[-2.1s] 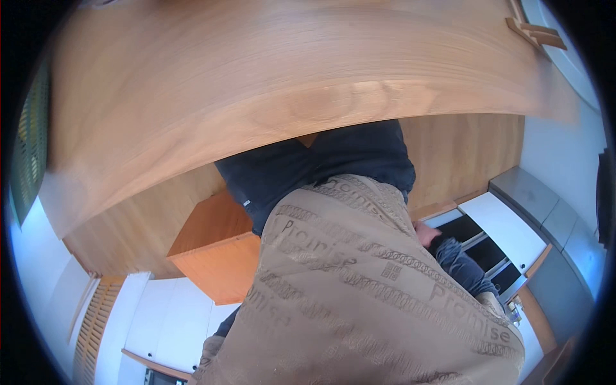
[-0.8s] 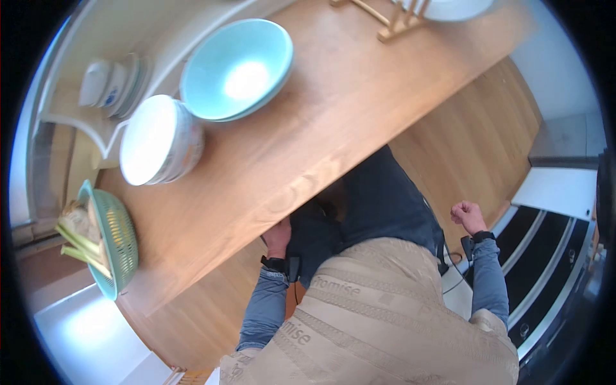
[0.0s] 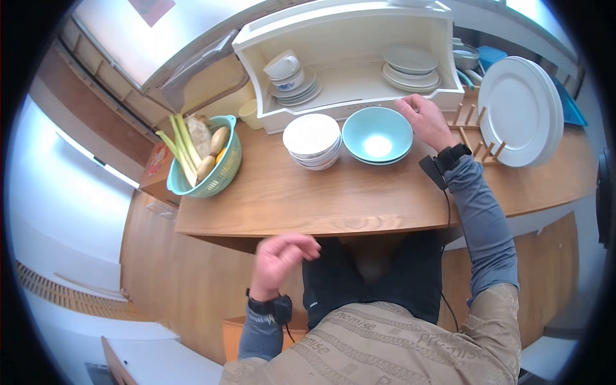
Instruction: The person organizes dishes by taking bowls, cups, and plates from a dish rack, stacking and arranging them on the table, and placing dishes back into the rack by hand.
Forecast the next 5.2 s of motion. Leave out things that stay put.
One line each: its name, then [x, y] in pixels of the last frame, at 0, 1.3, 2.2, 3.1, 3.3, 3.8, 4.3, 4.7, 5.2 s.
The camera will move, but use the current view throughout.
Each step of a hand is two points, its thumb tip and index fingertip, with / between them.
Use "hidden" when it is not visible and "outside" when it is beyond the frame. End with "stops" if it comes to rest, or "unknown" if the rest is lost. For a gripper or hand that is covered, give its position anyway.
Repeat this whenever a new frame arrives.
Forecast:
stack of teal bowls: [376, 136] [376, 136] [375, 143] [356, 64] [352, 70] [344, 74] stops
small white bowl: [311, 136] [311, 139] [296, 138] [302, 139] [303, 138] [300, 139] [337, 138] [348, 139] [353, 139]
left hand: [301, 246]/[310, 239] [293, 125]/[313, 116] [264, 116]/[296, 117] [263, 113]/[296, 119] [264, 113]/[295, 118] [266, 112]/[299, 120] [304, 122]/[321, 135] [318, 131]/[333, 121] [336, 169]/[336, 128]
right hand: [399, 103]/[402, 107] [406, 95]/[391, 116] [396, 132]/[394, 140] [376, 66]/[375, 71] [371, 71]/[369, 76] [360, 66]/[367, 73] [360, 116]/[355, 133] [373, 109]/[361, 130] [380, 105]/[367, 132]

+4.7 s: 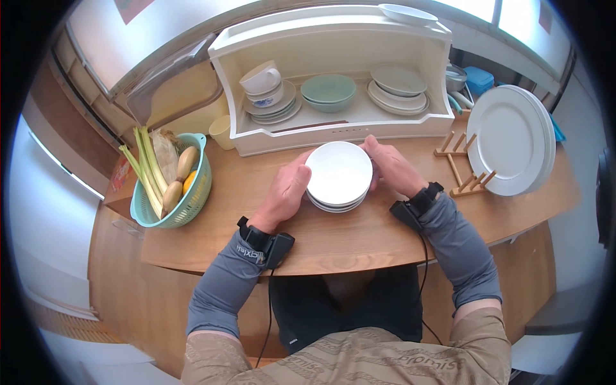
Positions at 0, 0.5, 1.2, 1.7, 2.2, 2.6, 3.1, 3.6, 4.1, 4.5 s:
left hand: [309, 164]/[321, 150] [329, 210]/[327, 160] [329, 202]/[324, 184] [328, 195]/[319, 178] [330, 198]/[322, 179] [328, 200]/[319, 179] [331, 204]/[319, 180] [327, 202]/[316, 183] [318, 196]/[314, 183] [330, 193]/[322, 175]
right hand: [368, 138]/[351, 159] [374, 133]/[356, 161] [370, 137]/[356, 164] [370, 136]/[358, 152] [572, 282]/outside unknown

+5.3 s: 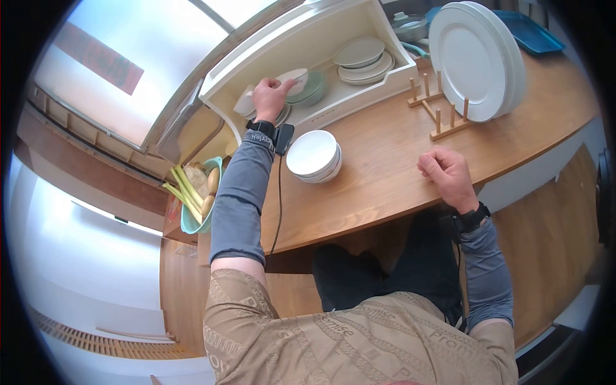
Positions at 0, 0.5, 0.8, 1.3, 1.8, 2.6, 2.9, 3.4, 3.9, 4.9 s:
small white bowl: [312, 153] [312, 153] [312, 153] [312, 153] [312, 153] [314, 153] [313, 152] [296, 140] [271, 114] [301, 84]
left hand: [292, 83]/[278, 87] [304, 94]/[292, 96] [280, 85]/[279, 87] [222, 130]/[244, 123] [265, 142]/[275, 141] [305, 180]/[303, 157] [304, 177]/[299, 164] [294, 165]/[286, 155] [268, 124]/[265, 126] [306, 88]/[295, 91]
right hand: [422, 157]/[423, 167] [418, 157]/[419, 166] [418, 156]/[420, 168] [415, 158]/[418, 170] [347, 143]/[351, 141] [338, 116]/[339, 139] [340, 115]/[341, 137] [340, 117]/[345, 136] stops

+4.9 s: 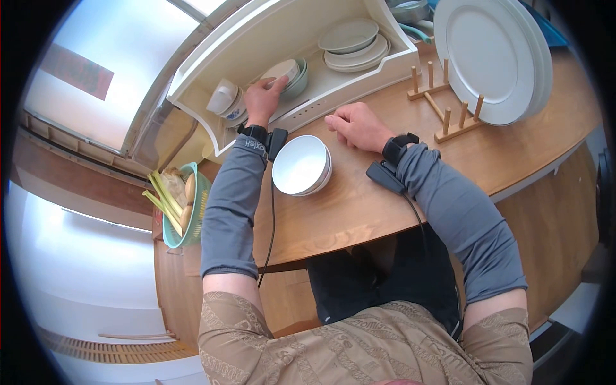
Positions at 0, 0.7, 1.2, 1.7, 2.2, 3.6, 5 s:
small white bowl: [299, 165] [299, 165] [300, 164] [285, 155] [262, 69] [277, 73] [277, 73]
small white bowl: [313, 188] [313, 188] [313, 188] [313, 188] [313, 188] [300, 170] [265, 82]
left hand: [286, 79]/[274, 82] [280, 185]/[277, 152] [297, 198]/[292, 178] [277, 186]/[274, 172] [253, 75]/[255, 80] [252, 150]/[263, 152] [264, 154]/[271, 159]
right hand: [328, 119]/[335, 132] [326, 120]/[333, 132] [327, 120]/[333, 131] [327, 122]/[335, 134] [328, 121]/[336, 133] [308, 154]/[305, 137] [268, 79]/[282, 80]

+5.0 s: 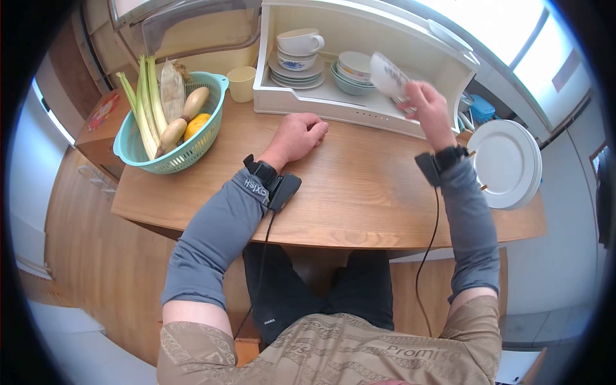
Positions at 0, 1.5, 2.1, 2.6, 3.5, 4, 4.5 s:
small white bowl: [390, 77] [363, 61] stops
left hand: [327, 126]/[323, 134] [327, 126]/[326, 135] [325, 126]/[323, 133] [327, 127]/[326, 133] [334, 40]/[329, 42] [338, 37]/[333, 43] [307, 29]/[306, 41]
right hand: [410, 83]/[403, 89] [384, 147]/[377, 153] stops

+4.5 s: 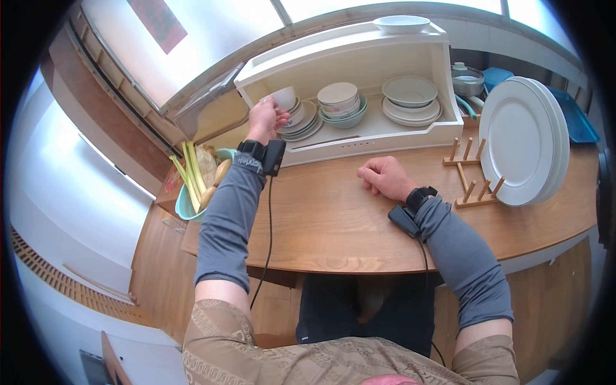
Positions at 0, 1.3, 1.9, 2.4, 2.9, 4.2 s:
white cup with handle: [281, 99] [255, 57] stops
left hand: [269, 96]/[276, 104] [249, 61]/[253, 67] [237, 62]/[244, 70] [271, 115]/[284, 118] [344, 169]/[350, 175] [354, 186]/[352, 153]

